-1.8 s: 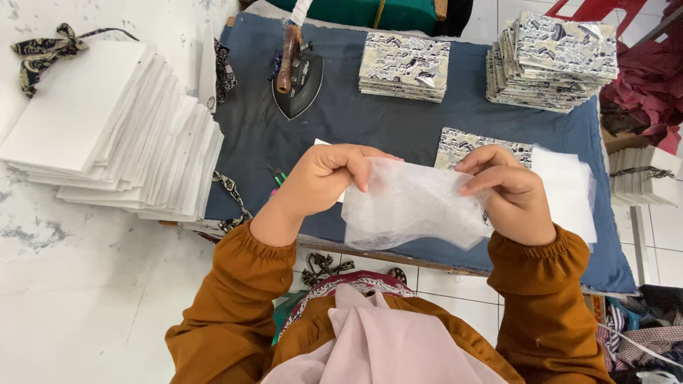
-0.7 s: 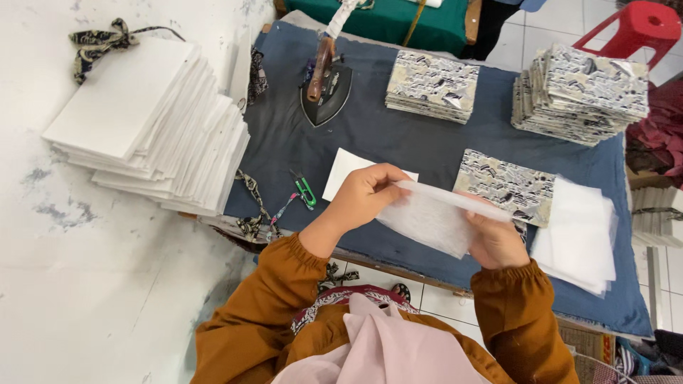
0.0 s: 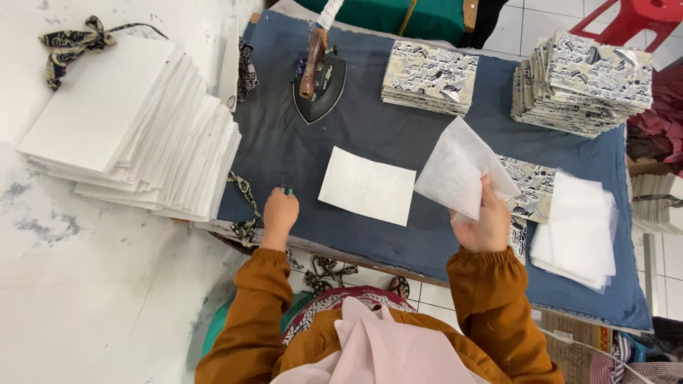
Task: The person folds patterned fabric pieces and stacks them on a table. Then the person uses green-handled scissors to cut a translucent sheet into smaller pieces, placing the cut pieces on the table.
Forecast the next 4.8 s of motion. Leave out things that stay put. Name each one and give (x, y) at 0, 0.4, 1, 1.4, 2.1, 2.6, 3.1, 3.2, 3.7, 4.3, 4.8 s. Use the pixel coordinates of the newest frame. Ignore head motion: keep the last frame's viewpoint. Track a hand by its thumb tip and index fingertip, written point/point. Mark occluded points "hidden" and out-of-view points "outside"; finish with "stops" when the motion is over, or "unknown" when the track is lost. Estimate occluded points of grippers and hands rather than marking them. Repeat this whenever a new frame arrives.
green-handled scissors: (287, 192) (362, 209) (385, 229) (394, 230) (402, 258) (398, 261) (401, 271) (401, 272) (397, 266) stops
translucent white sheet: (461, 171) (472, 156) (468, 179) (477, 184) (487, 190) (479, 207) (475, 212) (475, 214) (464, 231) (461, 242) (458, 247)
left hand: (292, 191)/(283, 189) (363, 203)/(385, 228) (381, 209)/(411, 241) (375, 209)/(395, 254) (386, 226)/(400, 273) (383, 219)/(401, 268) (386, 222)/(403, 270) (385, 222)/(402, 270) (379, 221)/(401, 271) stops
right hand: (490, 178)/(474, 166) (495, 165)/(481, 147) (500, 179)/(488, 159) (520, 187)/(514, 171) (537, 198)/(533, 182) (532, 214)/(525, 210) (525, 222)/(520, 218) (525, 225)/(521, 219) (512, 236)/(512, 234) (511, 244)/(514, 241) (505, 247)/(505, 248)

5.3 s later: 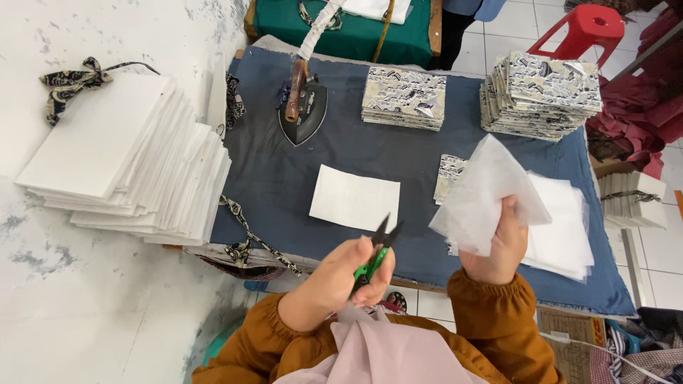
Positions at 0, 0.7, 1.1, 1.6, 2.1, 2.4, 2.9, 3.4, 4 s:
green-handled scissors: (374, 257) (402, 263) (406, 266) (405, 261) (404, 263) (400, 261) (402, 261) (400, 256) (390, 262)
translucent white sheet: (486, 195) (482, 199) (484, 210) (470, 216) (462, 225) (453, 230) (457, 227) (453, 236) (443, 243)
left hand: (360, 234)/(382, 280) (392, 242)/(407, 286) (400, 248)/(408, 288) (396, 244)/(409, 285) (394, 245)/(411, 283) (390, 241)/(408, 277) (388, 245)/(408, 285) (389, 237)/(410, 274) (387, 237)/(401, 270)
right hand: (515, 198)/(502, 173) (509, 197)/(496, 171) (511, 199)/(499, 175) (500, 205)/(485, 188) (490, 211)/(480, 205) (485, 213)/(474, 214) (492, 208)/(478, 207) (484, 216)/(476, 217) (476, 221)/(472, 220)

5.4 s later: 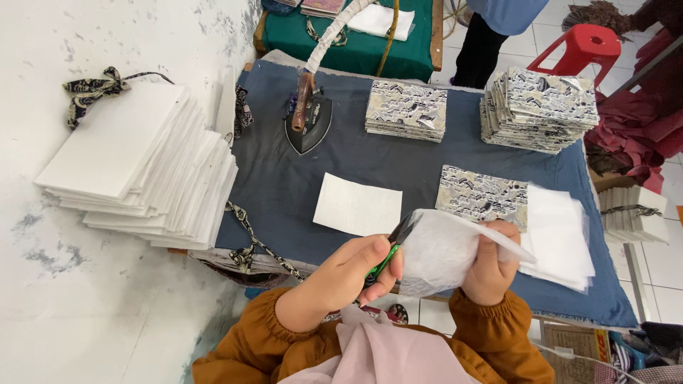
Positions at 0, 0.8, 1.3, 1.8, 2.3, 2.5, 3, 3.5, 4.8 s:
green-handled scissors: (387, 254) (390, 251) (385, 246) (362, 223) (288, 220) (272, 285) (277, 253) (288, 229) (502, 217)
translucent white sheet: (446, 250) (443, 249) (440, 247) (436, 249) (452, 245) (448, 244) (361, 244) (366, 260) (544, 231)
left hand: (380, 237)/(393, 278) (374, 231)/(400, 274) (368, 225)/(395, 267) (344, 211)/(371, 245) (289, 214)/(301, 223) (276, 280)/(285, 289) (296, 249)/(302, 240) (313, 233)/(314, 217) (526, 218)/(515, 228)
right hand: (488, 233)/(486, 231) (484, 243)/(486, 241) (481, 248)/(483, 244) (484, 244)/(484, 241) (492, 241)/(488, 236) (479, 242)/(474, 234) (385, 235)/(379, 224) (394, 246)/(387, 238) (555, 227)/(548, 218)

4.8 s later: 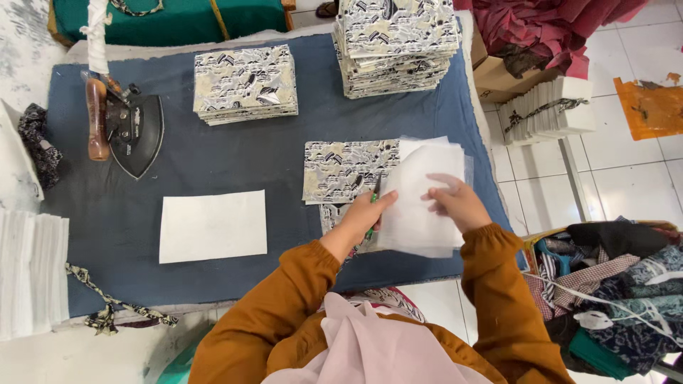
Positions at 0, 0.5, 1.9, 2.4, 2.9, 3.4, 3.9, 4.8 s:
green-handled scissors: (375, 198) (386, 205) outside outside outside outside outside outside
translucent white sheet: (422, 201) (432, 190) hidden hidden hidden hidden hidden hidden
translucent white sheet: outside outside outside outside outside outside (156, 371) (224, 194)
left hand: (396, 196)/(393, 205) (403, 219)/(393, 211) outside outside outside outside outside (136, 366)/(196, 361)
right hand: (433, 192)/(429, 181) (440, 179)/(461, 161) (295, 259)/(285, 226) (291, 244)/(273, 213) (287, 247)/(281, 210) outside/(177, 336) (200, 344)/(197, 339) (239, 193)/(221, 182)

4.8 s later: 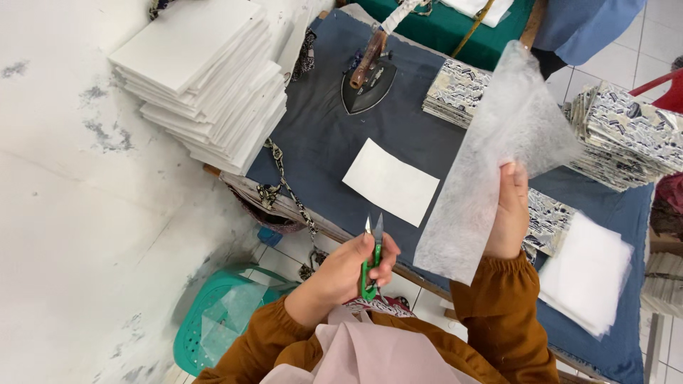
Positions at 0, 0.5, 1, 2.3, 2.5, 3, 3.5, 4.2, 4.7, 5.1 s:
green-handled scissors: (371, 256) (358, 258) (347, 201) (375, 189) (385, 198) (407, 284) (405, 272) (404, 283) stops
translucent white sheet: (494, 160) (526, 150) (443, 220) (426, 227) (453, 219) (509, 192) (504, 221) (499, 241) (497, 254) (497, 255)
left hand: (367, 227)/(395, 253) (356, 246)/(380, 257) (373, 204)/(377, 196) (390, 186)/(400, 185) (402, 201)/(409, 184) (410, 245)/(442, 296) (400, 233)/(450, 276) (402, 240)/(421, 306) (396, 240)/(412, 297) (397, 241)/(413, 300)
right hand: (511, 165)/(500, 152) (556, 166)/(544, 160) (459, 241)/(456, 233) (454, 231)/(444, 219) (481, 215)/(473, 198) (525, 204)/(525, 179) (558, 244)/(542, 207) (560, 247)/(552, 225) (550, 252)/(541, 233) (552, 254)/(541, 234)

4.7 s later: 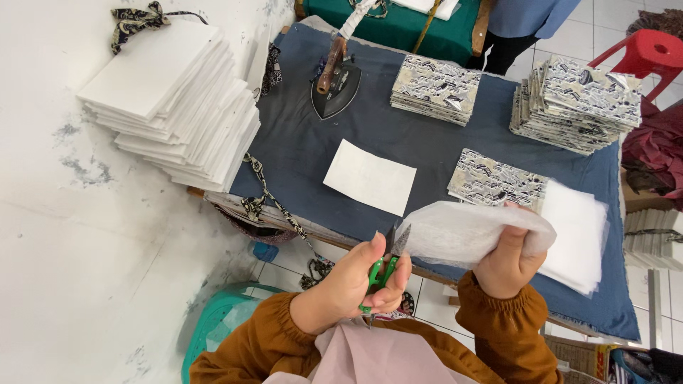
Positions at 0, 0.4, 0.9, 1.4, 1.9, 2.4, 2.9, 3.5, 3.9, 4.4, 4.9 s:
green-handled scissors: (384, 267) (385, 271) (382, 266) (381, 261) (370, 248) (373, 246) (373, 258) (377, 268) stops
translucent white sheet: (470, 233) (470, 234) (470, 226) (465, 235) (462, 221) (463, 230) (459, 237) (455, 251) (450, 258) (443, 263) (442, 265)
left hand: (372, 233)/(394, 285) (374, 234)/(396, 288) (369, 231)/(393, 283) (366, 228)/(415, 273) (353, 224)/(376, 227) (356, 220)/(384, 219) (358, 220)/(385, 264) (365, 228)/(383, 286) (366, 227)/(383, 286) (367, 224)/(386, 280) (372, 223)/(384, 275)
right hand: (519, 224)/(509, 208) (520, 226)/(509, 209) (526, 223)/(512, 206) (511, 224)/(496, 209) (498, 231)/(500, 208) (508, 232)/(506, 208) (519, 229)/(507, 210) (516, 241)/(505, 233) (509, 251)/(502, 249) (508, 273)/(496, 269) (505, 281)/(494, 273)

